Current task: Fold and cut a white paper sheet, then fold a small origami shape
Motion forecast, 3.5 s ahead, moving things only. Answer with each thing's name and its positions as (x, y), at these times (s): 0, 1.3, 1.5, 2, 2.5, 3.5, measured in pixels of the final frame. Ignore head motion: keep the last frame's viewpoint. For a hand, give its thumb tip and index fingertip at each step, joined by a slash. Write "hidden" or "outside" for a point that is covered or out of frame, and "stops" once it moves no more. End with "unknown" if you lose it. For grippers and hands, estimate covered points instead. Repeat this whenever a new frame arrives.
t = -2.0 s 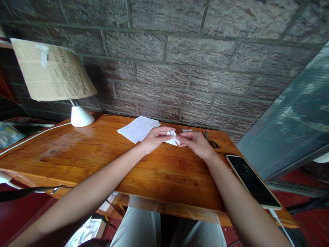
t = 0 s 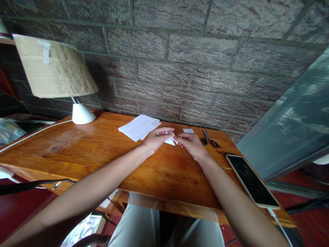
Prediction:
small folded white origami paper: (170, 139) (170, 132) (169, 133) (167, 133) (169, 132) (173, 134)
right hand: (173, 136)/(174, 140) (174, 133)/(176, 140) (174, 134)/(174, 139) (172, 135)/(172, 141) (173, 134)/(175, 140) (175, 135)/(175, 130)

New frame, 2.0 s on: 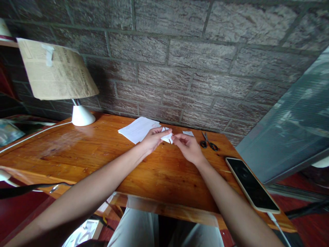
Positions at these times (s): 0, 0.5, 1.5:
right hand: (172, 138)/(172, 144) (173, 137)/(175, 143) (175, 138)/(175, 133)

